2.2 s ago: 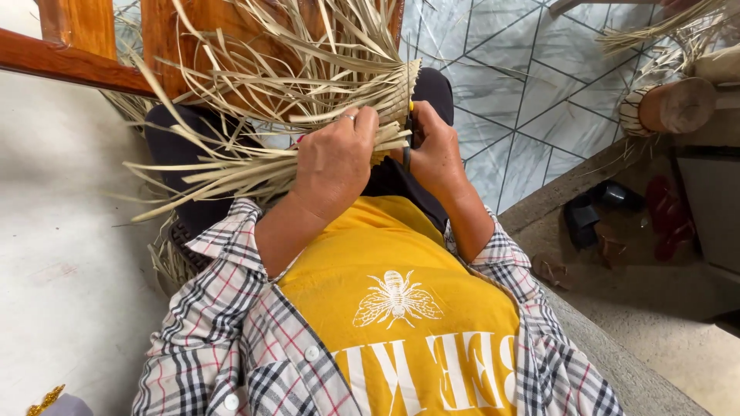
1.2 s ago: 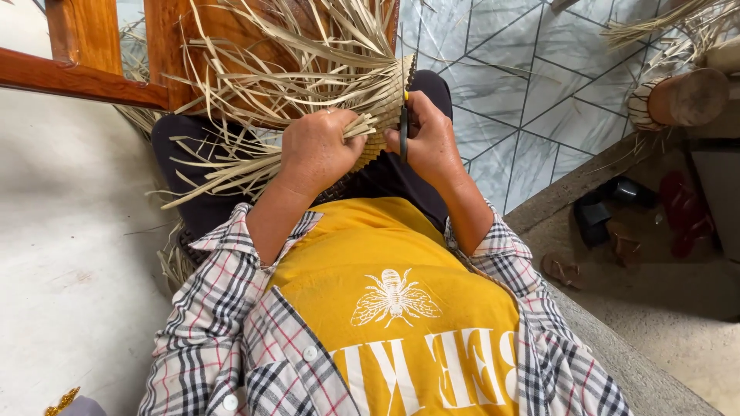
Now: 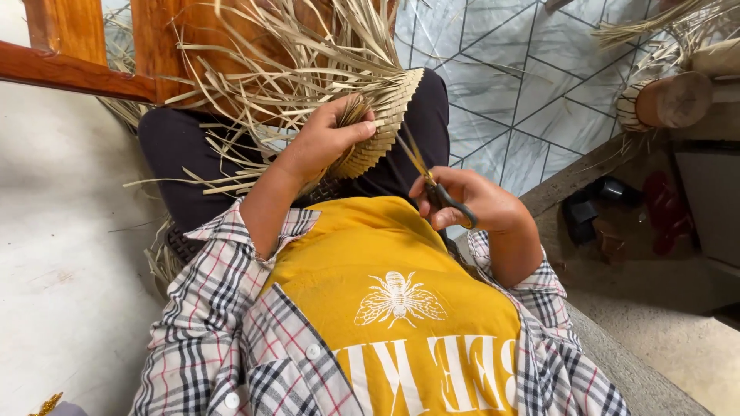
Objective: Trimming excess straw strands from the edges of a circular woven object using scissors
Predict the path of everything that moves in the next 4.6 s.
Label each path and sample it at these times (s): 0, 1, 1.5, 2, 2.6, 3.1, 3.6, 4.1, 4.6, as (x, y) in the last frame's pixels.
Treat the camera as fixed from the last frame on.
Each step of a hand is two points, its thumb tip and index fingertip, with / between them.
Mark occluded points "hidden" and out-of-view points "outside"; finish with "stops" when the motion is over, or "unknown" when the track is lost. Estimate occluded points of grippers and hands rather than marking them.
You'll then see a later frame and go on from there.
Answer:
black and yellow scissors: (432, 185) (404, 164) (403, 163) (452, 125) (427, 105) (426, 106) (420, 109) (407, 122) (434, 189)
bunch of cut straw strands: (318, 141) (322, 149) (322, 149) (324, 149) (264, 148) (290, 160) (297, 163) (302, 162) (327, 149)
left hand: (374, 132)/(375, 125) (379, 144)/(375, 135) (378, 146)/(375, 137) (375, 135)/(375, 131) (359, 118)/(344, 128) (355, 144)/(365, 124) (371, 150)/(362, 136) (375, 143)/(367, 152) (380, 136)/(378, 138)
right hand: (431, 226)/(416, 192) (407, 188)/(391, 176) (407, 187)/(391, 176) (424, 161)/(436, 128) (393, 128)/(414, 106) (394, 130)/(414, 107) (387, 135)/(407, 112) (381, 140)/(399, 116) (435, 230)/(420, 199)

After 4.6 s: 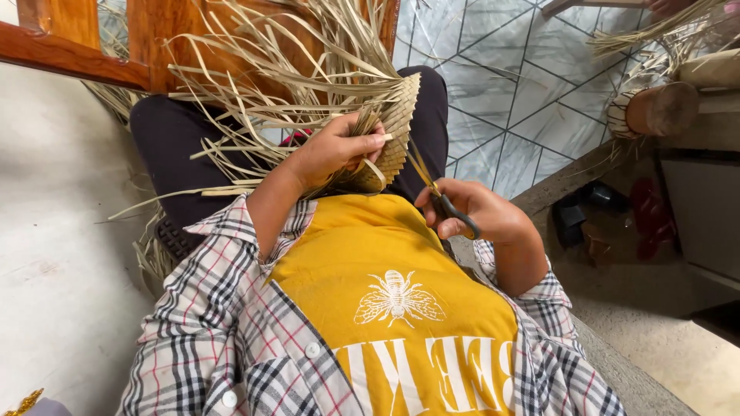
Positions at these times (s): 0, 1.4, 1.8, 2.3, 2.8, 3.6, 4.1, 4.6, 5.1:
round woven straw basket with loose strands: (390, 124) (389, 127) (392, 125) (387, 129) (392, 118) (394, 115) (390, 113) (383, 114) (411, 94)
black and yellow scissors: (436, 192) (413, 178) (430, 187) (429, 117) (433, 114) (428, 119) (416, 129) (409, 130) (430, 134)
bunch of cut straw strands: (330, 150) (330, 158) (334, 160) (295, 158) (297, 161) (288, 154) (280, 141) (282, 146) (299, 147)
left hand: (383, 138)/(381, 140) (385, 163)/(384, 154) (385, 171)/(384, 160) (351, 145)/(357, 138) (368, 154)/(372, 140) (376, 142)/(367, 130) (367, 128)/(369, 129) (373, 137)/(367, 140) (383, 141)/(386, 136)
right hand: (437, 233)/(422, 201) (420, 203)/(407, 193) (437, 229)/(430, 206) (399, 141)/(416, 121) (393, 134)/(415, 120) (388, 139)/(411, 125) (385, 143)/(404, 131) (379, 145)/(398, 131) (387, 150)/(416, 126)

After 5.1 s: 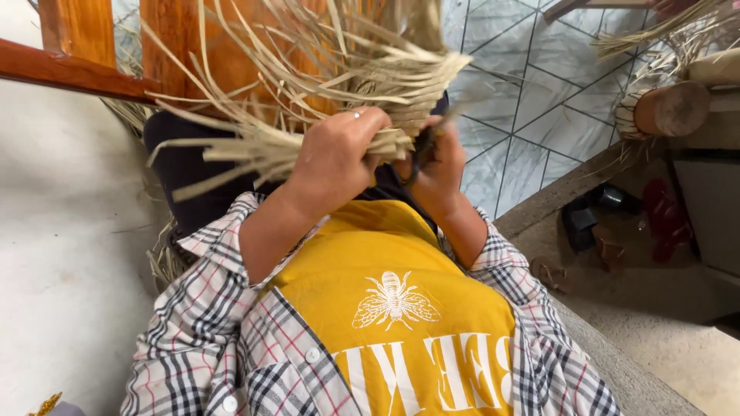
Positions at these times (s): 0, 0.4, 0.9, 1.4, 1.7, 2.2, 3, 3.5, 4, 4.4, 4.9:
round woven straw basket with loose strands: (410, 95) (400, 112) (411, 110) (413, 111) (412, 111) (410, 115) (411, 115) (412, 115) (404, 115) (404, 114) (403, 122)
black and yellow scissors: (430, 134) (438, 185) (435, 194) (425, 177) (424, 175) (423, 176) (424, 173) (495, 164) (441, 113) (440, 113) (445, 158)
bunch of cut straw strands: (301, 148) (323, 152) (335, 153) (335, 157) (334, 158) (332, 160) (332, 160) (334, 161) (322, 155) (318, 155) (332, 158)
left hand: (383, 141)/(386, 136) (386, 142)/(376, 152) (401, 142)/(399, 141) (399, 148)/(397, 144) (400, 150)/(398, 145) (399, 158)/(398, 147) (401, 156)/(397, 151) (396, 157)/(394, 151) (399, 145)/(376, 136) (386, 151)/(383, 138) (390, 154)/(388, 155)
right hand: (388, 150)/(416, 127) (423, 224)/(424, 188) (432, 235)/(423, 204) (417, 213)/(411, 187) (418, 209)/(411, 188) (420, 210)/(413, 191) (417, 207)/(416, 190) (471, 204)/(475, 185) (406, 133)/(425, 121) (408, 140)/(419, 119) (418, 197)/(429, 158)

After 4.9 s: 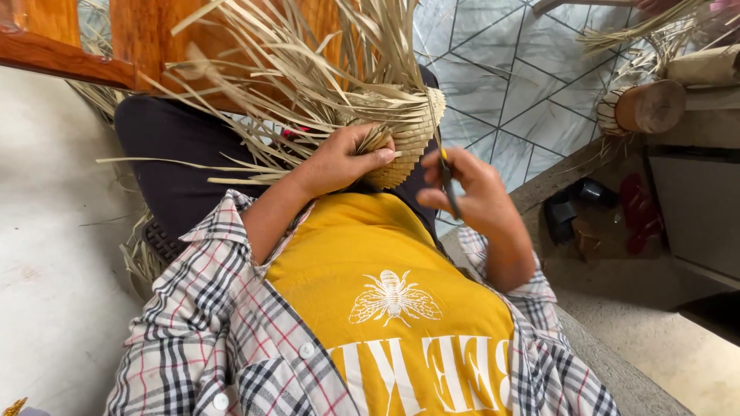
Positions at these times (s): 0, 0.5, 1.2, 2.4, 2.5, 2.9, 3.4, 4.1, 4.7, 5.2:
round woven straw basket with loose strands: (402, 125) (405, 126) (404, 129) (405, 124) (405, 119) (400, 118) (395, 114) (392, 115) (388, 114) (381, 113)
black and yellow scissors: (444, 162) (440, 205) (418, 187) (477, 148) (450, 135) (436, 127) (427, 135) (422, 140) (418, 133) (413, 132)
bunch of cut straw strands: (330, 159) (336, 158) (333, 159) (337, 166) (335, 173) (313, 160) (310, 156) (302, 158) (299, 153) (295, 156)
left hand: (389, 156)/(387, 157) (391, 155)/(388, 153) (390, 162)/(386, 156) (391, 156)/(389, 163) (393, 168)/(382, 164) (390, 141)/(374, 141) (380, 147)/(386, 126) (367, 155)/(372, 137) (369, 147)/(371, 131) (370, 146)/(360, 145)
right hand: (417, 200)/(427, 161) (442, 245)/(431, 221) (427, 216)/(408, 199) (438, 180)/(452, 151) (416, 162)/(434, 136) (409, 152)/(422, 134) (402, 160)/(410, 137) (401, 162)/(410, 137) (395, 159)/(406, 138) (392, 159)/(400, 135)

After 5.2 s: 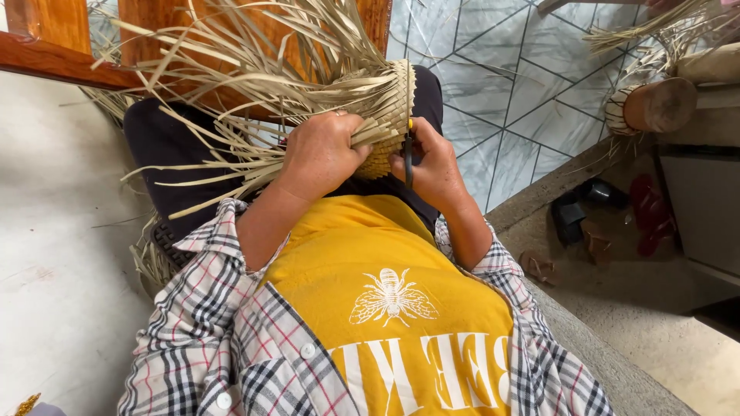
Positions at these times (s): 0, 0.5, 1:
left hand: (366, 144)/(356, 143) (351, 137)/(351, 134) (370, 161)/(362, 145)

